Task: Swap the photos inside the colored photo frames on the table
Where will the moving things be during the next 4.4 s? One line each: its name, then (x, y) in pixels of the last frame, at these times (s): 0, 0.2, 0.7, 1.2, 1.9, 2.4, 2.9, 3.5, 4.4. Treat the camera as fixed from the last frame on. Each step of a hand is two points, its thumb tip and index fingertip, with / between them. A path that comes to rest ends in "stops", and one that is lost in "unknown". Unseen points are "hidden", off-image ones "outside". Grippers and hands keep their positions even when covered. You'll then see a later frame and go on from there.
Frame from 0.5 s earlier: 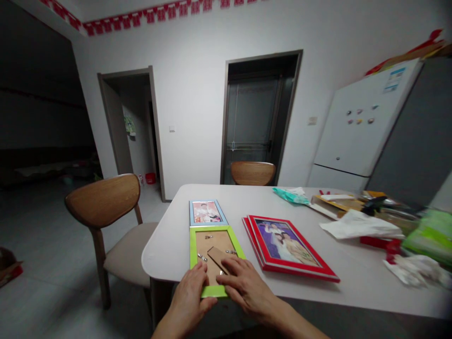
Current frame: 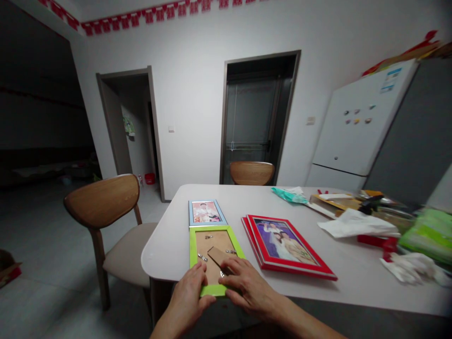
green photo frame: (215, 256) (215, 256) (216, 258) (219, 259) (220, 259) (220, 260) (219, 260) (219, 263) (240, 233)
left hand: (211, 300)/(210, 275) (210, 300)/(209, 270) (209, 300)/(206, 269) (210, 302)/(209, 273) (211, 302)/(210, 272) (211, 302)/(210, 272) (211, 305)/(210, 271) (211, 311)/(208, 275) (246, 263)/(234, 249)
right hand: (229, 294)/(220, 288) (231, 272)/(224, 267) (234, 249)/(232, 256) (235, 251)/(232, 255) (234, 249)/(234, 254) (221, 252)/(220, 254) (205, 257)/(205, 265) (210, 233)/(214, 236) (241, 247)/(236, 236)

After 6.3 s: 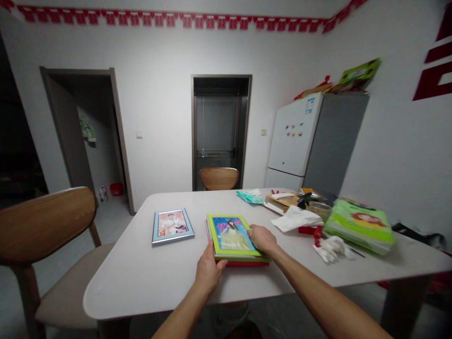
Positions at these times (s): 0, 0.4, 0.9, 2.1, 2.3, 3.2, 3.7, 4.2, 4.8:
light blue photo frame: (172, 225) (172, 225) (172, 225) (165, 262) (168, 271) (172, 272) stops
brown backing board of the blue frame: hidden hidden hidden (149, 267) (152, 274) (153, 276) (156, 276) (151, 277) (152, 277)
left hand: (223, 262)/(214, 240) (219, 264)/(215, 242) (178, 249)/(174, 234) (144, 293)/(132, 276) (145, 311)/(133, 291) (154, 320)/(158, 302) (153, 321)/(155, 305) (153, 322)/(157, 302) (152, 324)/(158, 300)
right hand: (248, 231)/(249, 232) (252, 238)/(251, 231) (193, 269)/(185, 261) (173, 285)/(171, 268) (178, 289)/(172, 275) (167, 294)/(163, 294) (191, 263)/(187, 264) (169, 266)/(167, 265) (159, 264)/(160, 265)

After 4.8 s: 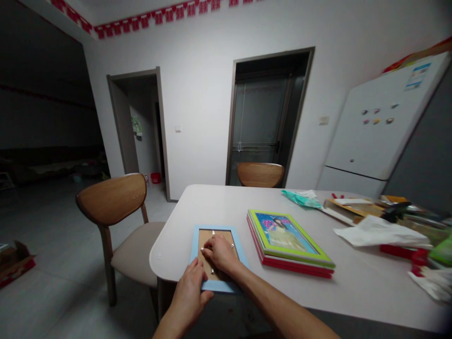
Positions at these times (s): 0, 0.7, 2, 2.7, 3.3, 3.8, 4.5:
light blue photo frame: (218, 256) (222, 257) (221, 253) (227, 245) (224, 257) stops
brown backing board of the blue frame: (218, 255) (220, 254) (176, 254) stops
pink portrait photo with cream back: (217, 213) (217, 213) (217, 213) (224, 242) (191, 247) (193, 255) (194, 248)
left hand: (206, 294)/(210, 276) (210, 291)/(211, 269) (160, 255)/(158, 245) (244, 270)/(237, 243) (179, 254)/(174, 241) (182, 273)/(177, 257) (190, 272)/(197, 254)
right hand: (207, 246)/(207, 247) (221, 242)/(221, 236) (246, 259)/(243, 251) (244, 244)/(242, 222) (248, 259)/(243, 246) (245, 264)/(242, 253) (240, 266)/(235, 252)

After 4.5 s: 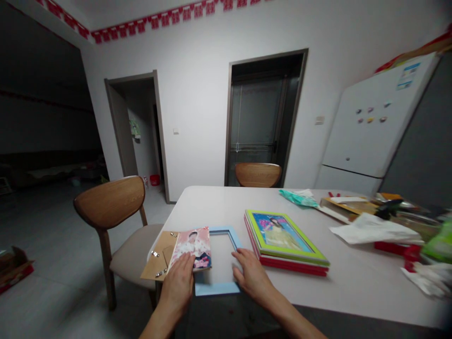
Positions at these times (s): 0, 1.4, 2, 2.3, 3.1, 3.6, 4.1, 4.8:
light blue photo frame: (217, 258) (220, 261) (220, 259) (221, 260) (221, 260) (226, 259) (226, 259) (223, 255)
brown backing board of the blue frame: (163, 254) (163, 254) (163, 254) (163, 254) (163, 254) (169, 255) (178, 248) (224, 254)
pink portrait photo with cream back: (191, 250) (220, 253) (220, 256) (221, 257) (220, 258) (226, 256) (226, 256) hidden
left hand: (187, 273)/(194, 255) (217, 293)/(215, 276) (222, 303)/(216, 268) (219, 300)/(220, 284) (218, 300)/(219, 287) (158, 280)/(164, 260) (176, 278)/(178, 258) (218, 282)/(219, 268)
right hand: (236, 266)/(231, 252) (232, 243)/(229, 240) (228, 249)/(231, 232) (232, 248)/(234, 231) (213, 249)/(214, 246) (180, 273)/(182, 255) (200, 272)/(194, 254) (237, 270)/(231, 263)

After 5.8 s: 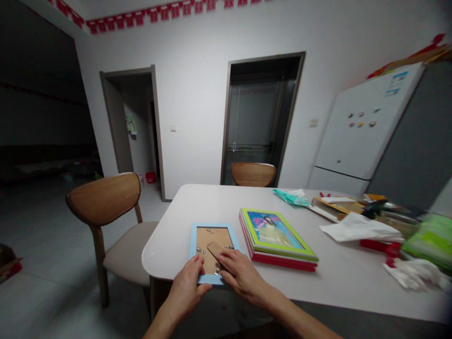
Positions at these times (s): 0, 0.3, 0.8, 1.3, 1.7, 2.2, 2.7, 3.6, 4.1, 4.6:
green photo frame: (273, 233) (273, 233) (273, 233) (273, 233) (273, 233) (273, 233) (273, 233) (273, 233) (273, 233) (278, 242)
light blue photo frame: (215, 251) (214, 254) (213, 255) (213, 256) (213, 256) (214, 259) (214, 263) (214, 243) (269, 214) (276, 229)
brown backing board of the blue frame: (215, 250) (213, 253) (212, 254) (212, 255) (213, 255) (213, 257) (213, 261) (215, 243) hidden hidden
pink portrait photo with cream back: hidden hidden hidden hidden hidden hidden hidden hidden (269, 214) (276, 227)
stack of red photo frames: (274, 247) (274, 247) (274, 247) (274, 247) (274, 247) (274, 247) (274, 247) (274, 247) (274, 247) (279, 255)
left hand: (207, 286)/(206, 261) (203, 288)/(203, 262) (203, 290)/(202, 264) (203, 293)/(203, 266) (203, 295)/(202, 267) (204, 298)/(204, 271) (202, 304)/(202, 274) (219, 277)/(220, 267) (253, 228)/(242, 214) (261, 259)/(252, 236)
right hand: (224, 269)/(217, 261) (232, 246)/(231, 253) (229, 247)/(229, 255) (218, 250)/(214, 254) (198, 254)/(198, 260) (209, 236)/(208, 239) (208, 234)/(209, 235) (233, 237)/(228, 238) (289, 219)/(285, 209) (300, 239)/(291, 236)

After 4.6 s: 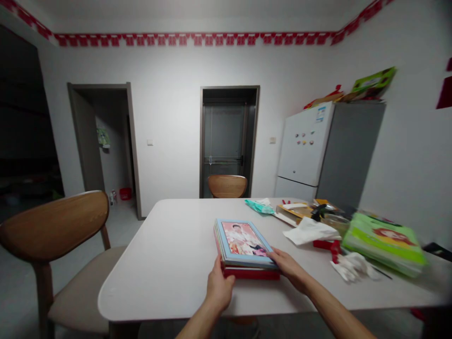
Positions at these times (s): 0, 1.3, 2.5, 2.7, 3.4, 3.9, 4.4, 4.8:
green photo frame: (246, 255) hidden hidden (176, 229) stops
light blue photo frame: (244, 241) (174, 226) (182, 227) (177, 241) (195, 310) (192, 292) stops
brown backing board of the blue frame: hidden hidden hidden hidden (196, 308) (193, 291) stops
pink portrait photo with cream back: (244, 239) (175, 225) (181, 225) (177, 239) hidden hidden hidden hidden
stack of red photo frames: (247, 268) (174, 249) stops
left hand: (230, 276)/(223, 252) (182, 233)/(171, 203) (171, 242)/(174, 254) (175, 252)/(176, 251) unknown
right hand: (264, 249)/(257, 246) (185, 232)/(193, 197) (181, 243)/(182, 238) (179, 264)/(176, 256) (212, 275)/(204, 261) (213, 272)/(209, 261) (187, 264)/(185, 263) (178, 280)/(178, 269)

